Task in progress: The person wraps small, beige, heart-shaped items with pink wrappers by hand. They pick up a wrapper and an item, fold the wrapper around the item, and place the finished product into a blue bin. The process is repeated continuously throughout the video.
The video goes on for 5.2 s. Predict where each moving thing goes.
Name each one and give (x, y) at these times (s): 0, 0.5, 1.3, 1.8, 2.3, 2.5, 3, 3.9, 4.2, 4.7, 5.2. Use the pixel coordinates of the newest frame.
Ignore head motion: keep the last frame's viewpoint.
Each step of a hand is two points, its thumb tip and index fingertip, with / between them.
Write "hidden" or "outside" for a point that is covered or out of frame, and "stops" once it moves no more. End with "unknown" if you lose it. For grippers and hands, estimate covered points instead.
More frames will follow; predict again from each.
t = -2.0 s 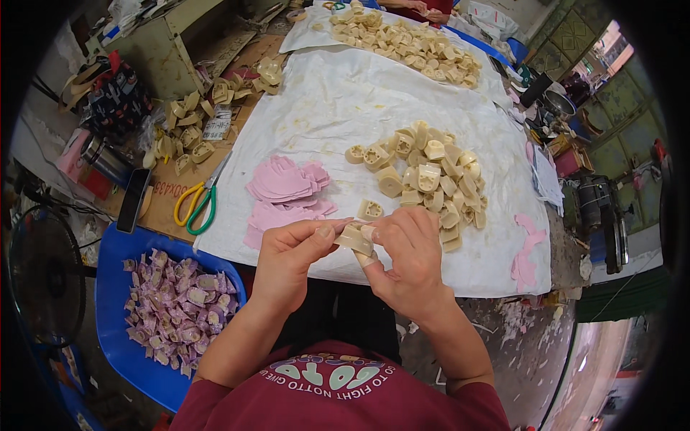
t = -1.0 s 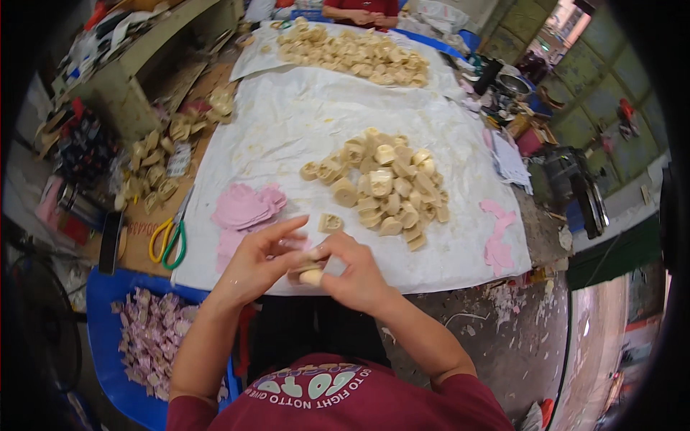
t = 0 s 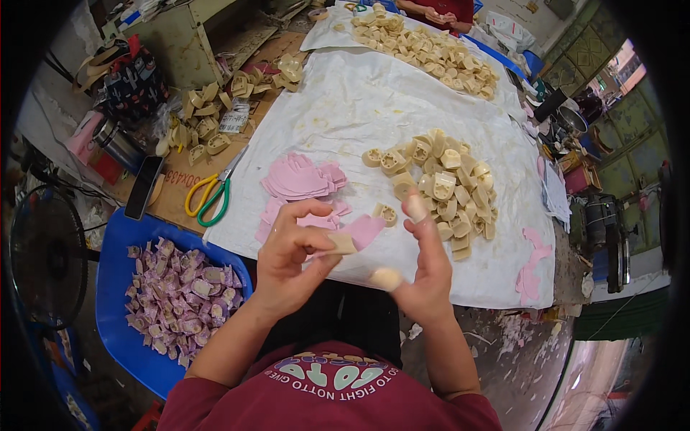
beige plastic piece: (340, 245) (366, 259) (358, 248) (352, 254) (349, 253) (355, 246) (353, 252) (343, 247) (361, 250) (367, 266) (360, 259)
pink glitter wrapper: (360, 232) (375, 253) (360, 242) (355, 267) (342, 251) (355, 240) (342, 245) (332, 252) (345, 244) (357, 270) (361, 245)
left hand: (335, 257)/(331, 245) (352, 271)/(358, 265) (354, 255)/(354, 248) (357, 257)/(351, 247) (351, 254)/(348, 248) (352, 248)/(350, 230) (331, 223)/(353, 206) (338, 226)/(338, 200) (348, 252)/(339, 199) (349, 272)/(379, 229) (354, 273)/(354, 241)
right hand: (376, 257)/(401, 212) (393, 266)/(381, 245) (368, 260)/(372, 243) (373, 260)/(367, 246) (368, 254)/(366, 246) (371, 252)/(371, 241) (364, 251)/(360, 217) (343, 261)/(344, 222) (357, 266)/(354, 221) (379, 247)/(365, 238) (382, 246)/(370, 233)

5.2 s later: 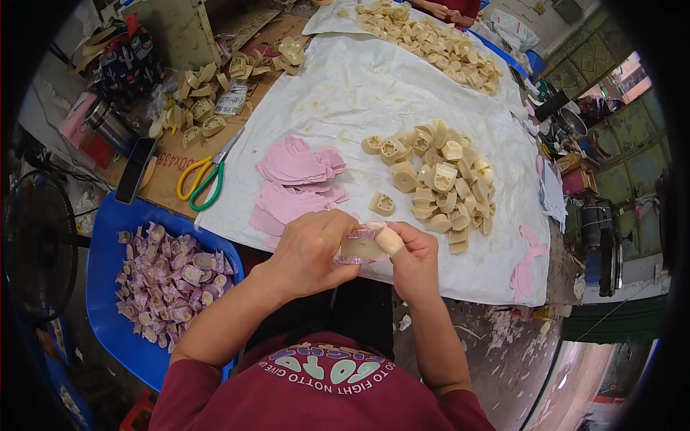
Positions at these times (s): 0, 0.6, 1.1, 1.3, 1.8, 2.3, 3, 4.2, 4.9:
beige plastic piece: (360, 249) (363, 231) (360, 226) (363, 217) (328, 244) hidden hidden hidden hidden
pink glitter wrapper: (361, 235) (362, 217) (368, 213) (361, 209) (331, 239) hidden hidden hidden hidden
beige plastic piece: (382, 204) (382, 204) (382, 204) (382, 204) (382, 204) (382, 204) hidden (383, 199) (368, 231)
pink glitter wrapper: hidden hidden hidden hidden hidden hidden (333, 188) (265, 194) (333, 199)
left hand: (353, 263)/(355, 230) (369, 242)/(350, 221) (366, 231)/(353, 207) (358, 217)/(367, 212) (320, 215)/(335, 239) (184, 241)/(166, 223) (289, 212)/(284, 190) (249, 193)/(265, 186) (318, 190)/(336, 181)
right hand: (383, 236)/(371, 223) (387, 222)/(373, 205) (369, 226)/(366, 198) (368, 234)/(376, 196) (326, 263)/(333, 219) (296, 221)/(300, 207) (350, 191)/(341, 189) (378, 211)/(386, 190) (364, 246)/(377, 221)

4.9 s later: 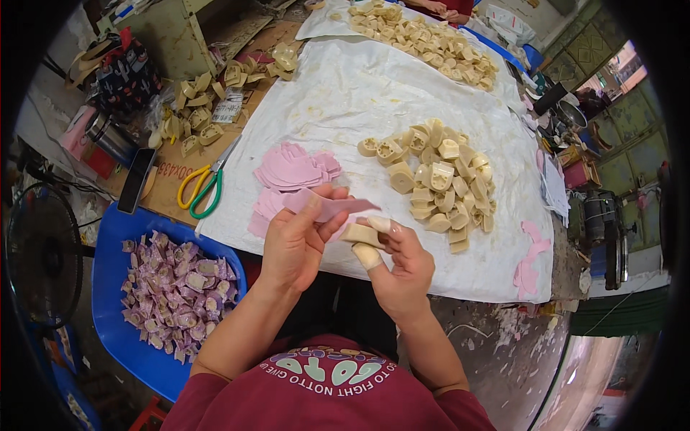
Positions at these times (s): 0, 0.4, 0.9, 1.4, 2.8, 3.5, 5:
beige plastic piece: (361, 234) (351, 254) (352, 239) (356, 243) (355, 250) (355, 273) (353, 245)
pink glitter wrapper: (327, 204) (332, 222) (337, 223) (346, 237) (340, 246) (370, 257) (359, 246)
left hand: (311, 195)/(329, 186) (321, 216)/(348, 205) (330, 225)/(342, 220) (345, 248)/(347, 246) (343, 259)/(344, 253) (342, 284)/(341, 279) (342, 252)/(341, 248)
right hand: (359, 249)/(370, 223) (361, 259)/(368, 239) (368, 250)/(373, 237) (371, 256)/(368, 239) (356, 260)/(363, 243) (390, 262)/(372, 238) (370, 264)/(365, 238)

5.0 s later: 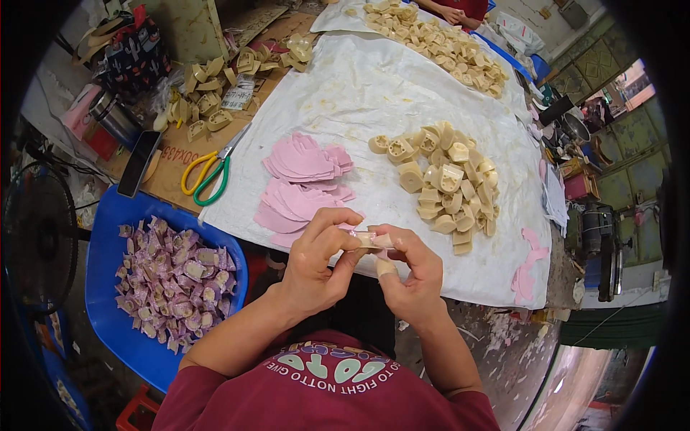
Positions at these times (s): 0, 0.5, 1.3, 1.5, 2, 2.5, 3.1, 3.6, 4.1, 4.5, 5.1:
beige plastic piece: (368, 240) (365, 253) (353, 229) (343, 238) (333, 237) (359, 238) (367, 246) (363, 261) (358, 248) (367, 253) (370, 251)
pink glitter wrapper: (372, 241) (361, 264) (341, 230) (337, 230) (341, 228) (346, 226) (353, 240) (349, 247) (351, 243) (356, 257) (359, 259)
left hand: (355, 246)/(356, 242) (366, 248)/(358, 236) (334, 214)/(357, 211) (328, 218)/(347, 196) (334, 211)/(329, 175) (354, 234)/(353, 182) (367, 269)/(344, 176) (348, 260)/(353, 188) (359, 264)/(348, 186) (351, 261)/(383, 204) (353, 263)/(362, 233)
right hand: (381, 260)/(379, 234) (380, 254)/(375, 235) (369, 243)/(368, 227) (359, 237)/(353, 210) (339, 236)/(331, 205) (349, 250)/(354, 208) (367, 239)/(359, 205) (374, 240)/(351, 216) (366, 233)/(349, 225) (383, 237)/(373, 231) (383, 237)/(377, 231)

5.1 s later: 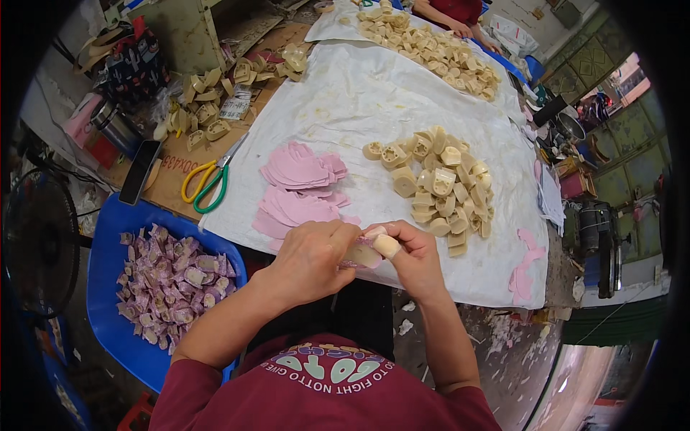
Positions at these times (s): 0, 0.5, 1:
beige plastic piece: (363, 254) (364, 245) (354, 239)
pink glitter wrapper: (354, 262) (366, 229) (354, 223)
left hand: (348, 266)/(356, 236) (369, 257)/(350, 234) (367, 247)/(342, 229)
right hand: (376, 240)/(370, 234) (383, 226)/(373, 222) (371, 231)/(363, 216)

